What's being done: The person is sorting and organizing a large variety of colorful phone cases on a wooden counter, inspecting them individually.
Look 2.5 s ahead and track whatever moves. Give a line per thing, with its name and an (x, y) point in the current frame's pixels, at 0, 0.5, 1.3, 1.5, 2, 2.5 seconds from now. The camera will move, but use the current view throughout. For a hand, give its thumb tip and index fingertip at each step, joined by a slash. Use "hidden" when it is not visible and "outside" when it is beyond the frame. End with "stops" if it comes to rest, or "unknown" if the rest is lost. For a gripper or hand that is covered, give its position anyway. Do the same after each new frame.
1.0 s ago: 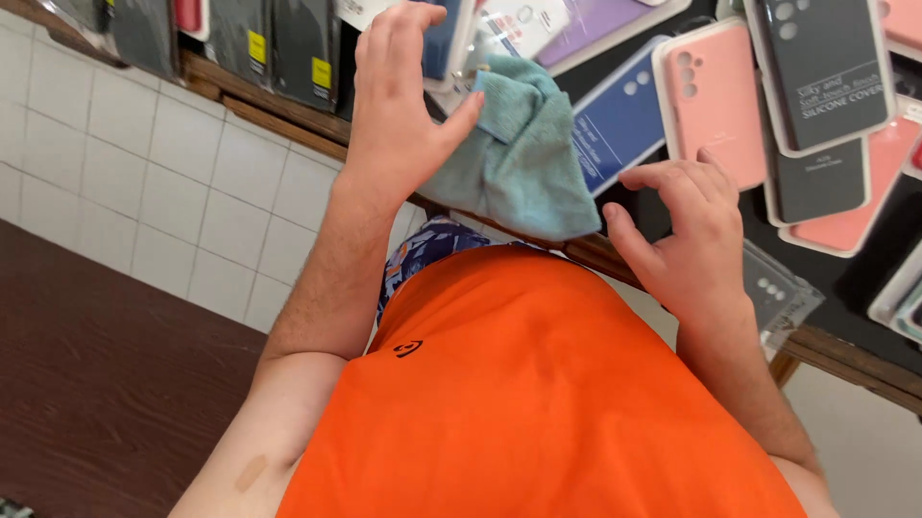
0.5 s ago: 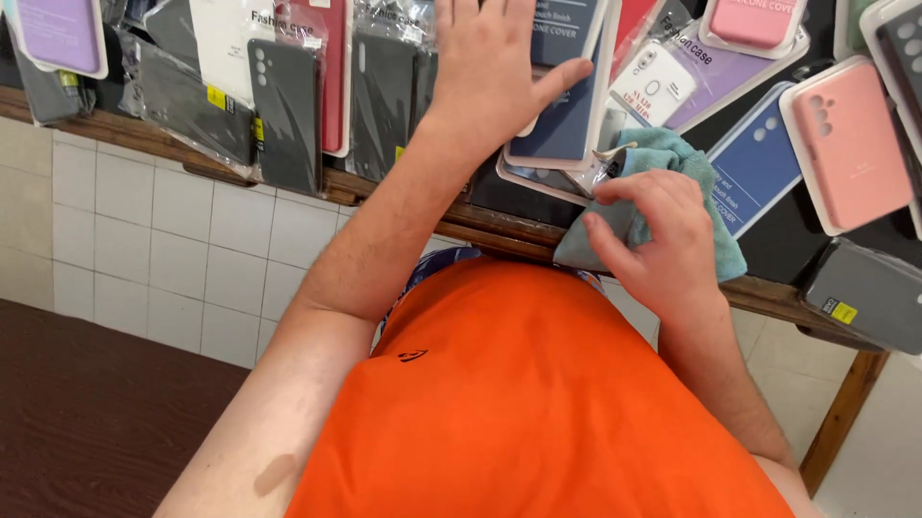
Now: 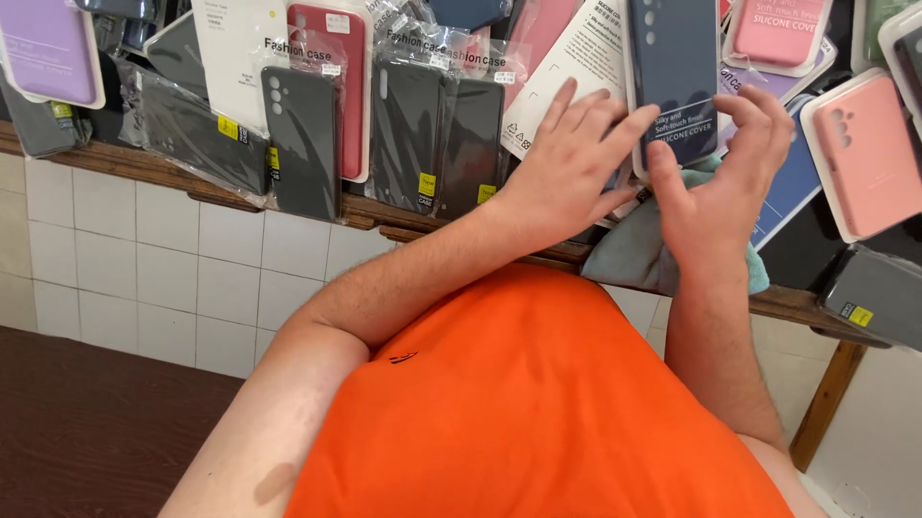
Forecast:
dark blue silicone cover in packaging: (674, 75) (775, 80) (784, 74) stops
black phone case in white packaging: (571, 75) (598, 57) (578, 76) (627, 96) (706, 76) (702, 72)
left hand: (636, 189)/(651, 109) (596, 138)/(592, 38) (536, 109)/(601, 46) (585, 120)/(617, 78) (551, 198)/(570, 149) (326, 141)/(275, 95)
right hand: (659, 144)/(709, 103) (725, 141)/(808, 90) (649, 136)/(704, 82) (645, 154)/(712, 84) (741, 93)/(791, 44) (475, 173)/(512, 76)

